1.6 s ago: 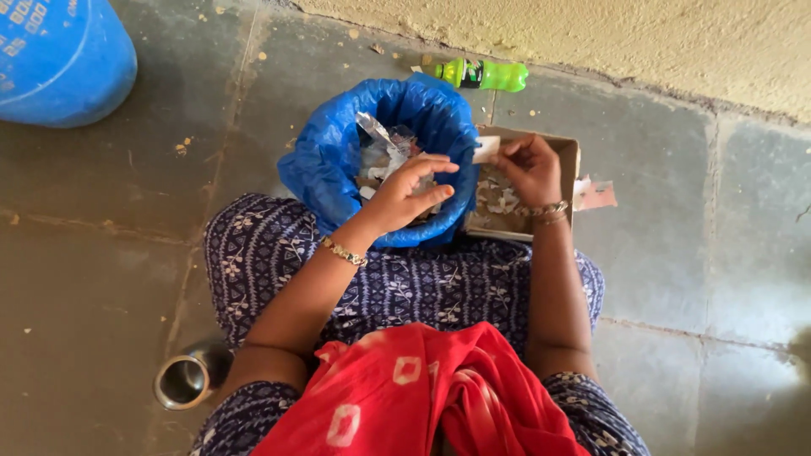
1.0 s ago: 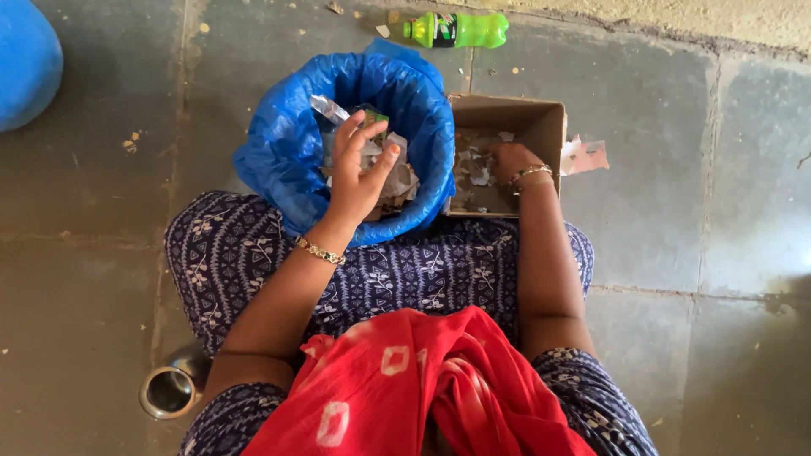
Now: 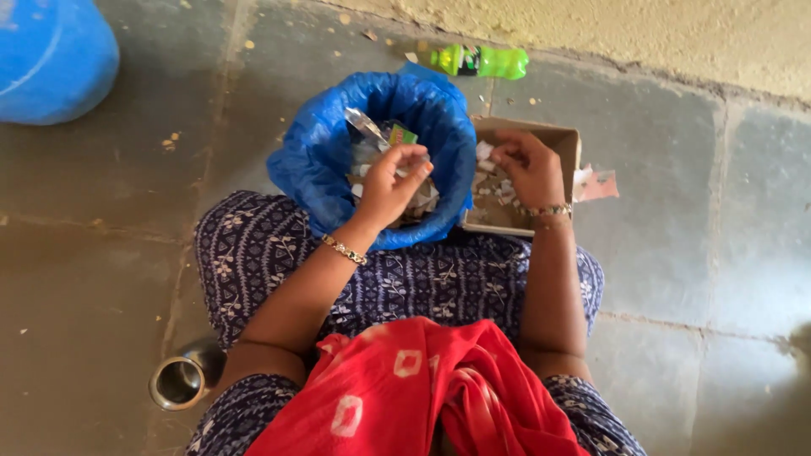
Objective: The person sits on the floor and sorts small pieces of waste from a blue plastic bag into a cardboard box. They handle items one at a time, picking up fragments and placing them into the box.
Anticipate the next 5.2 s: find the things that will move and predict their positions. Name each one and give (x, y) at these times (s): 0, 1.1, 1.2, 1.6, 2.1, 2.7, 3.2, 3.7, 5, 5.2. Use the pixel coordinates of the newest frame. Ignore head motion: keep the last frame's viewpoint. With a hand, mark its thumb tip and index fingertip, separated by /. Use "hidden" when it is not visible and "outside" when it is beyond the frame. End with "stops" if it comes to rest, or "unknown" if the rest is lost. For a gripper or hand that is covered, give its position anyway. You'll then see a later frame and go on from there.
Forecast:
brown cardboard scrap: hidden hidden hidden hidden hidden (480, 130) (433, 145) hidden hidden hidden
thin pale paper strip: hidden hidden hidden hidden hidden (476, 149) (419, 174) hidden hidden hidden
left hand: (429, 168)/(424, 152) (429, 171)/(429, 166) (429, 171)/(429, 166) (425, 171)/(425, 166) (426, 171)/(426, 166) (424, 170)/(422, 156) (431, 181)/(429, 165) (411, 155)/(373, 121) (421, 161)/(416, 148) (422, 161)/(416, 147)
right hand: (497, 157)/(501, 137) (491, 157)/(486, 148) (498, 147)/(497, 137) (482, 178)/(476, 157) (483, 168)/(483, 160) (490, 151)/(482, 142) (452, 175)/(434, 159) (519, 176)/(512, 164) (502, 145)/(500, 139) (489, 152)/(485, 140)

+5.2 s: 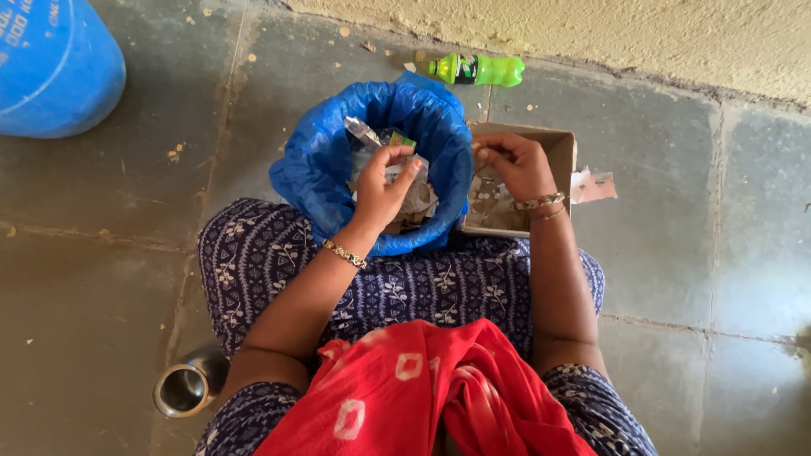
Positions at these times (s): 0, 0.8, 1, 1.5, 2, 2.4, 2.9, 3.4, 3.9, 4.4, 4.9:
small grey scrap: hidden hidden hidden (492, 146) (457, 166) hidden hidden hidden hidden hidden hidden
long white and orange wrapper: hidden hidden hidden hidden hidden hidden (493, 153) (425, 167) (414, 173) (415, 171) (412, 166)
left hand: (419, 164)/(413, 151) (418, 166)/(412, 146) (417, 165)/(411, 146) (417, 164)/(414, 155) (425, 175)/(418, 150) (425, 176)/(418, 153) (420, 170)/(417, 154) (425, 183)/(427, 173) (415, 169)/(414, 170) stops
right hand: (485, 154)/(481, 142) (508, 187)/(496, 180) (505, 167)/(502, 159) (502, 150)/(498, 146) (477, 160)/(473, 145) (511, 175)/(506, 167) (502, 172)/(510, 166) (445, 187)/(443, 169) (433, 190)/(433, 170) (442, 176)/(439, 172) (444, 174)/(439, 169)

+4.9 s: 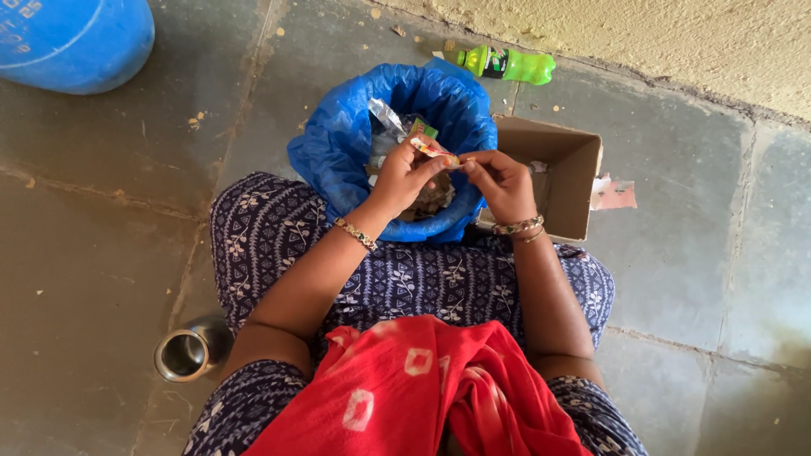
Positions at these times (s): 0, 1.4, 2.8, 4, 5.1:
long white and orange wrapper: (437, 153) (425, 175) hidden hidden hidden
folded white paper strip: hidden hidden (455, 163) (430, 138) hidden
left hand: (445, 160)/(442, 156) (434, 145)/(440, 137) (449, 167)/(451, 158) (427, 142)/(424, 127) (424, 140)/(418, 128)
right hand: (470, 164)/(465, 159) (526, 184)/(520, 179) (458, 181)/(464, 172) (478, 149)/(482, 140) (528, 182)/(520, 180)

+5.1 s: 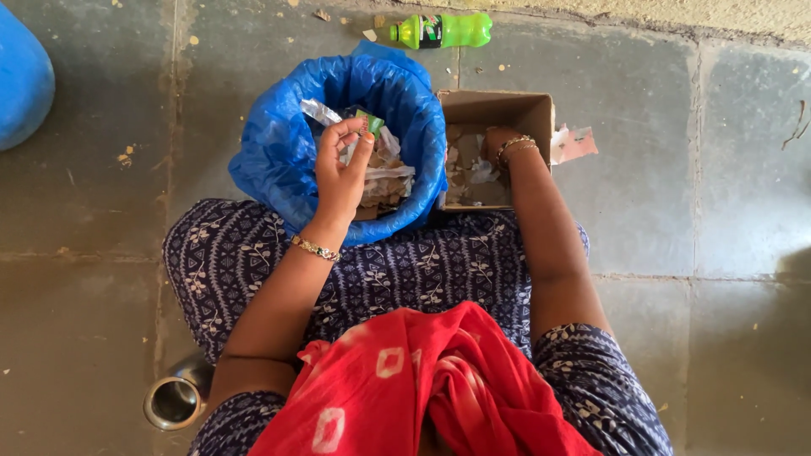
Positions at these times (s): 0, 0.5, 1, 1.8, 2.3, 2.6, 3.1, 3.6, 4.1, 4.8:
translucent plastic wrapper scrap: (480, 172) (480, 172) (480, 172) (473, 147) (465, 128) (465, 132) (458, 128) (389, 144) (401, 147) hidden
left hand: (371, 139)/(363, 127) (370, 141)/(365, 131) (369, 139)/(366, 131) (371, 141)/(372, 137) (382, 147)/(378, 142) (382, 147)/(378, 144) (392, 153)/(391, 142) (372, 136)/(375, 134) (392, 149)/(393, 147) (374, 135)/(366, 121)
right hand: (492, 156)/(485, 155) (486, 162)/(479, 162) (485, 137)/(480, 132) (487, 144)/(482, 139) (473, 137)/(476, 118) (473, 135)/(480, 129) (466, 134)/(470, 131) (416, 148)/(418, 145) (417, 146)/(417, 146) (412, 150)/(406, 132)

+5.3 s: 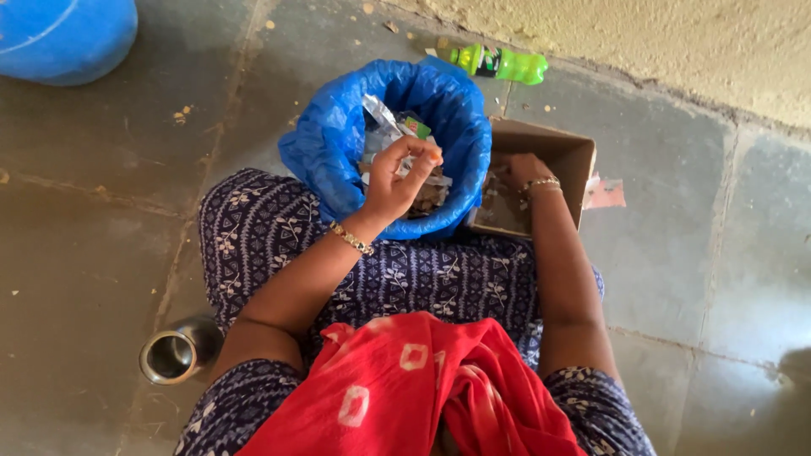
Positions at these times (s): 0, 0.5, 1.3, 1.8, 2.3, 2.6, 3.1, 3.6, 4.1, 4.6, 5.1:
small white paper sliver: hidden hidden hidden (491, 205) (474, 237) (473, 236) (470, 234) (506, 195) (435, 167) hidden hidden
left hand: (434, 158)/(439, 157) outside (442, 237)/(448, 193) (404, 213)/(413, 206) (412, 222)/(426, 199) (471, 265)/(472, 233) (454, 270)/(419, 223) (455, 255)/(461, 231) (430, 167)/(428, 158) (435, 168)/(428, 151) (438, 169)/(433, 166)
right hand: (500, 176)/(497, 167) (487, 203)/(482, 193) (495, 159)/(493, 142) (503, 211)/(502, 203) (481, 236)/(480, 233) (481, 235)/(478, 231) (477, 233)/(474, 230) (508, 195)/(511, 187) (478, 165)/(481, 148) (502, 174)/(488, 152) (489, 166)/(485, 158)

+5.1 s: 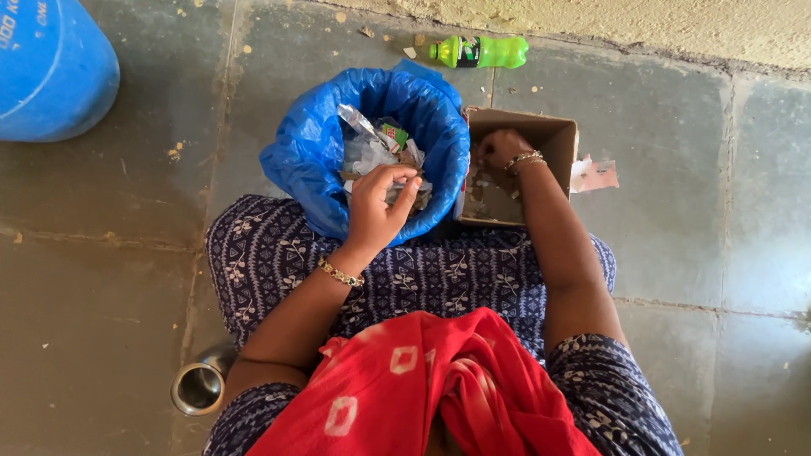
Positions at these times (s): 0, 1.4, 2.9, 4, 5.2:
small yellow-brown scrap: hidden hidden (463, 147) (413, 177) (413, 145)
left hand: (419, 179)/(414, 176) (419, 178)/(415, 176) (415, 187)/(413, 171) (409, 179)/(408, 178) (390, 171)/(391, 147)
right hand: (485, 161)/(480, 153) (477, 172)/(478, 158) (477, 149)/(478, 147) (426, 180)/(443, 178) (460, 151)/(465, 147)

